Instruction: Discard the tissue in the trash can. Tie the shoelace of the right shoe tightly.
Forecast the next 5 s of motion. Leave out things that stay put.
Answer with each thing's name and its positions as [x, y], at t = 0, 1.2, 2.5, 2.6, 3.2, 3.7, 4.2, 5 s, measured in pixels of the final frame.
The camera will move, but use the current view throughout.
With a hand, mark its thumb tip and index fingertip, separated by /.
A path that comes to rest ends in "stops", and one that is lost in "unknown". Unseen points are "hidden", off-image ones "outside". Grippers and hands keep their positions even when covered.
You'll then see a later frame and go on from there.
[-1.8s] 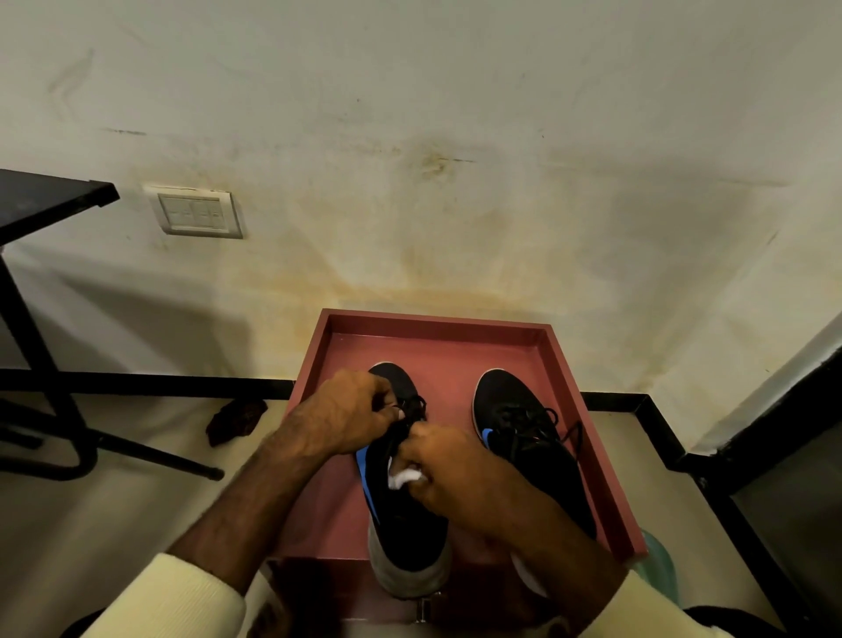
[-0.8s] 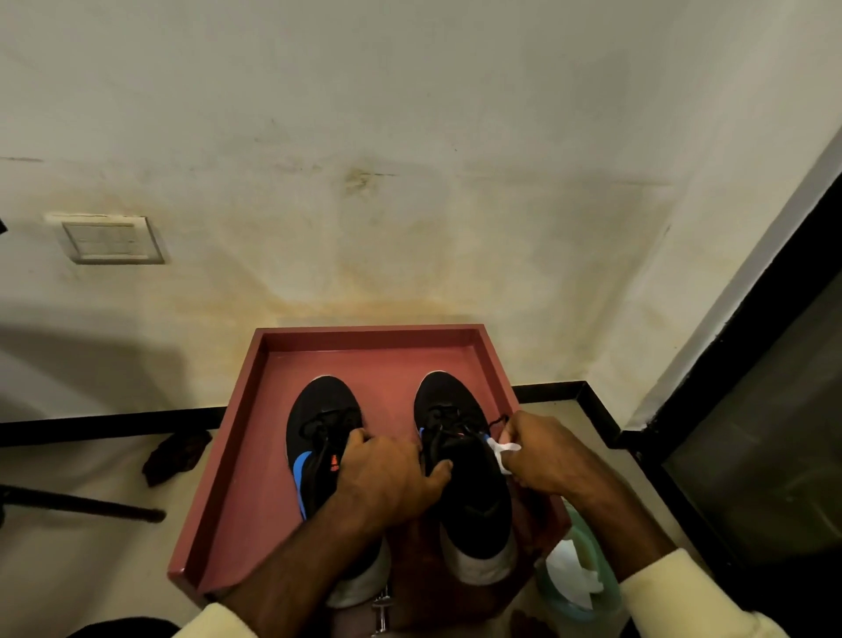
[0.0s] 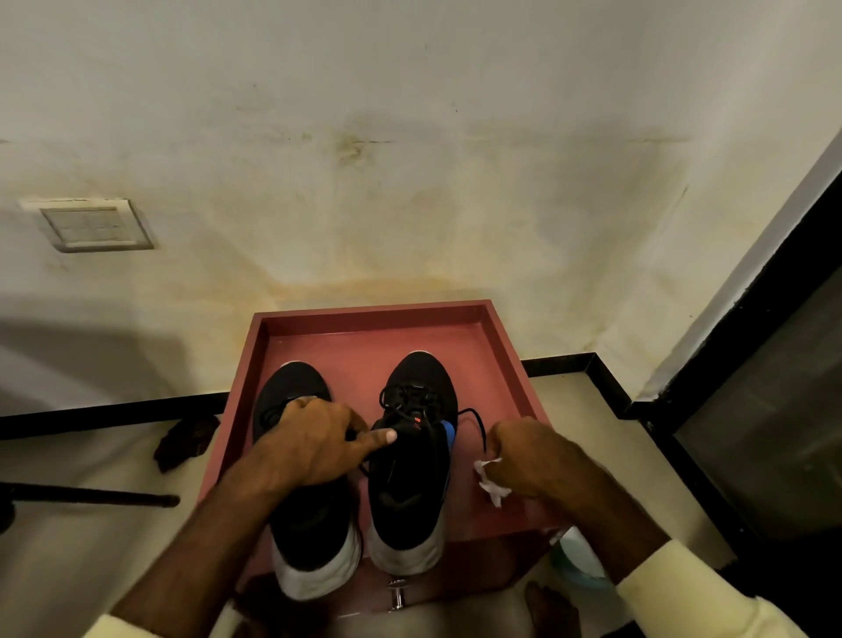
crumpled white tissue: [491, 481] [509, 474] stops
left hand: [393, 427]/[360, 446] [391, 399]/[389, 399] [393, 427]/[382, 422] [388, 426]/[383, 422] [346, 391]/[334, 405] [371, 376]/[335, 402] [397, 425]/[394, 428] [391, 427]/[390, 428]
right hand: [482, 460]/[497, 456] [440, 388]/[434, 385] [435, 394]/[441, 390] [431, 383]/[441, 377] [438, 426]/[445, 410] [441, 376]/[445, 383] [409, 424]/[412, 419] [433, 399]/[440, 409]

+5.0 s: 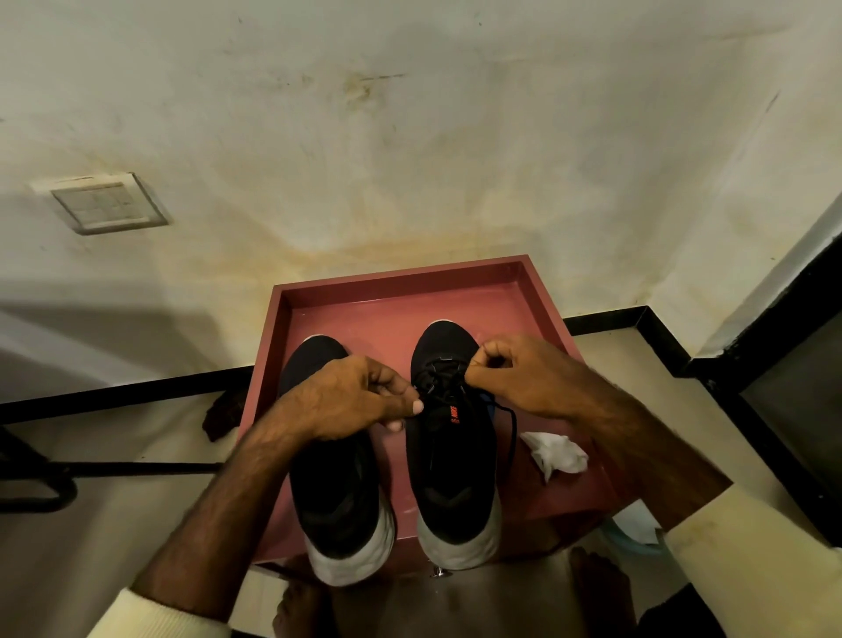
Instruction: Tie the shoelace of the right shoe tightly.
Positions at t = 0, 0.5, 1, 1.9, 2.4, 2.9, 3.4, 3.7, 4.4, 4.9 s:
black right-foot sneaker with laces: [453, 443] [453, 445] [457, 449] [456, 448] [460, 449] [465, 448] stops
left hand: [417, 407]/[417, 407] [388, 401]/[382, 405] [435, 413]/[401, 421] [403, 414]/[405, 429] [430, 416]/[401, 433] [425, 424]/[402, 436] [426, 389]/[405, 412] [430, 399]/[422, 399] [425, 380]/[425, 381] [415, 391]/[422, 392]
right hand: [464, 374]/[472, 385] [464, 420]/[466, 374] [437, 405]/[445, 398] [465, 428]/[471, 404] [486, 402]/[482, 400] [510, 385]/[505, 387] [482, 396]/[485, 398] [450, 398]/[450, 390] [459, 383]/[450, 372] [474, 369]/[473, 373]

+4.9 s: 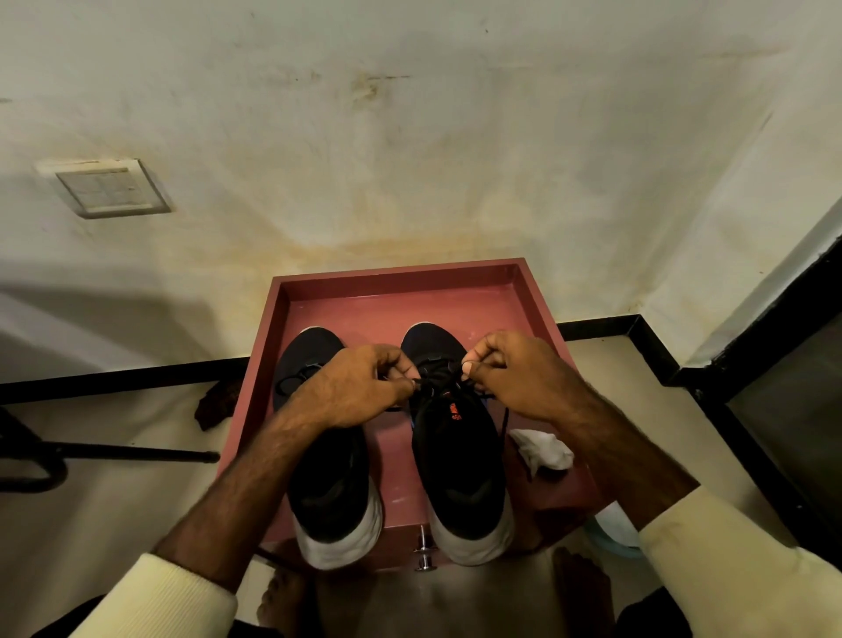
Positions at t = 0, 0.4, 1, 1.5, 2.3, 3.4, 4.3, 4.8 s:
left hand: [409, 384]/[415, 385] [421, 381]/[420, 381] [431, 367]/[432, 366] [418, 402]/[420, 400] [415, 403]/[414, 399] [438, 376]/[443, 366] [448, 386]/[448, 377] [435, 376]/[430, 381]
right hand: [467, 365]/[465, 369] [464, 366]/[462, 367] [433, 390]/[435, 386] [438, 380]/[443, 386] [441, 375]/[444, 387] [463, 382]/[466, 361] [457, 369]/[462, 358] [447, 403]/[457, 372]

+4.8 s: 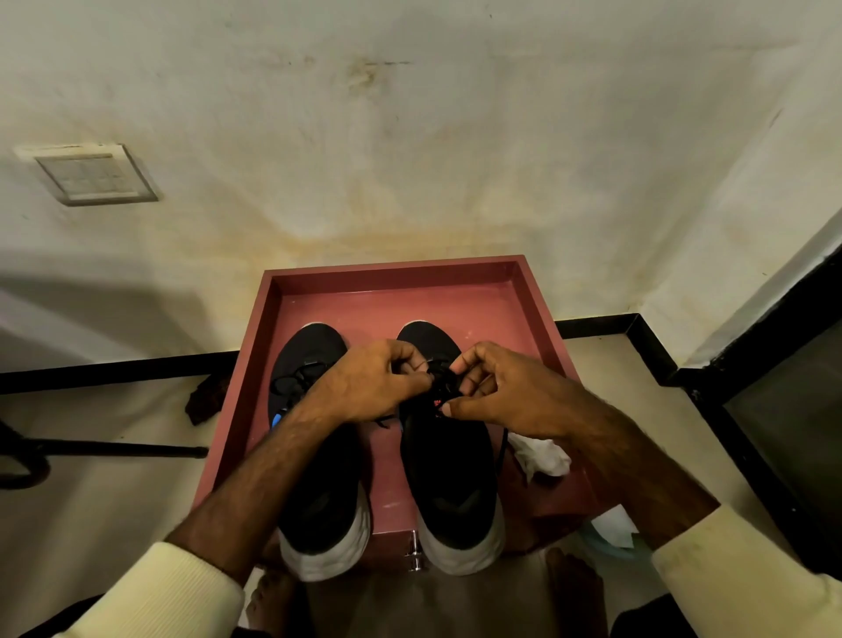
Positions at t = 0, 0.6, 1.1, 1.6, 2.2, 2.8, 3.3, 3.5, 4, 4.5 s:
left hand: [430, 378]/[425, 383] [429, 385]/[427, 387] [409, 399]/[411, 389] [408, 395]/[408, 388] [395, 404]/[401, 402] [393, 384]/[385, 378] [406, 415]/[406, 409] [412, 414]/[401, 416] [395, 383]/[389, 389] [394, 414]/[399, 413]
right hand: [442, 407]/[453, 375] [454, 406]/[452, 373] [436, 379]/[444, 384] [443, 379]/[446, 380] [441, 430]/[445, 362] [463, 437]/[461, 369] [460, 439]/[457, 373] [461, 440]/[456, 374] [465, 442]/[455, 380] [463, 391]/[452, 388]

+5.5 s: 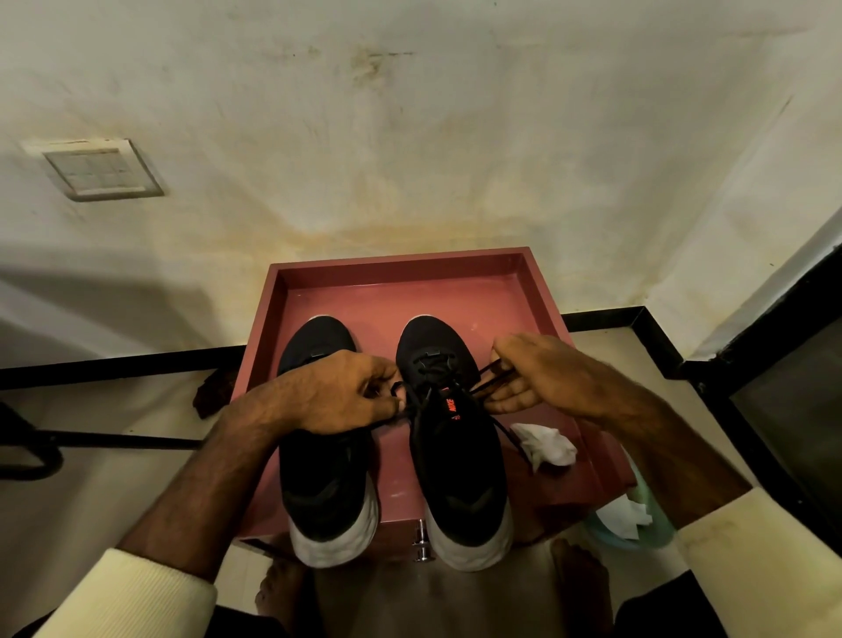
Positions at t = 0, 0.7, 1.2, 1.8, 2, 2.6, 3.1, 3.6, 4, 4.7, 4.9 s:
black right-foot sneaker with laces: [454, 441] [453, 441] [444, 431] stops
left hand: [399, 401]/[393, 406] [395, 404]/[404, 403] [396, 390]/[398, 387] [396, 395]/[415, 352] [370, 387]/[398, 350] [275, 315]/[299, 298] [373, 388]/[373, 400] [418, 413]/[385, 418] [393, 387]/[367, 396] [386, 381]/[390, 381] [386, 388]/[393, 389]
right hand: [492, 342]/[488, 378] [476, 387]/[471, 385] [485, 366]/[484, 375] [454, 429]/[449, 379] [466, 422]/[460, 375] [464, 420]/[465, 371] [473, 392]/[484, 400] [560, 310]/[566, 347] [566, 333]/[584, 357] [480, 376]/[477, 379] [481, 381]/[480, 380]

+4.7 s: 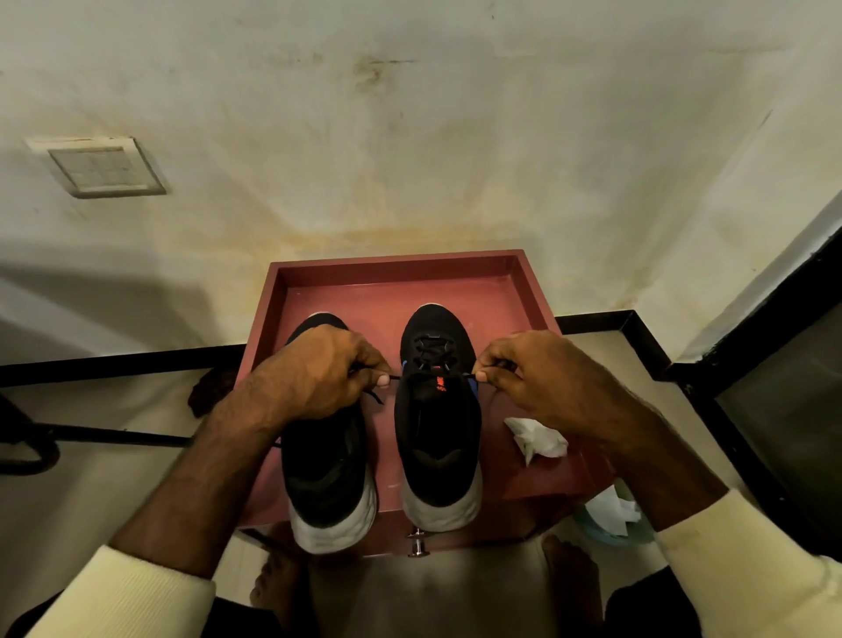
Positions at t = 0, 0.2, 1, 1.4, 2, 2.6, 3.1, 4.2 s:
left hand: [386, 373]/[389, 374] [386, 381]/[393, 382] [425, 337]/[408, 300] [441, 346]/[433, 307] [435, 343]/[423, 315] [430, 345]/[429, 332] [405, 330]/[404, 334] [394, 348]/[389, 361]
right hand: [476, 369]/[473, 373] [477, 374]/[476, 373] [439, 344]/[440, 336] [436, 347]/[447, 327] [436, 358]/[431, 318] [434, 365]/[431, 343] [486, 324]/[464, 321] [459, 351]/[480, 381]

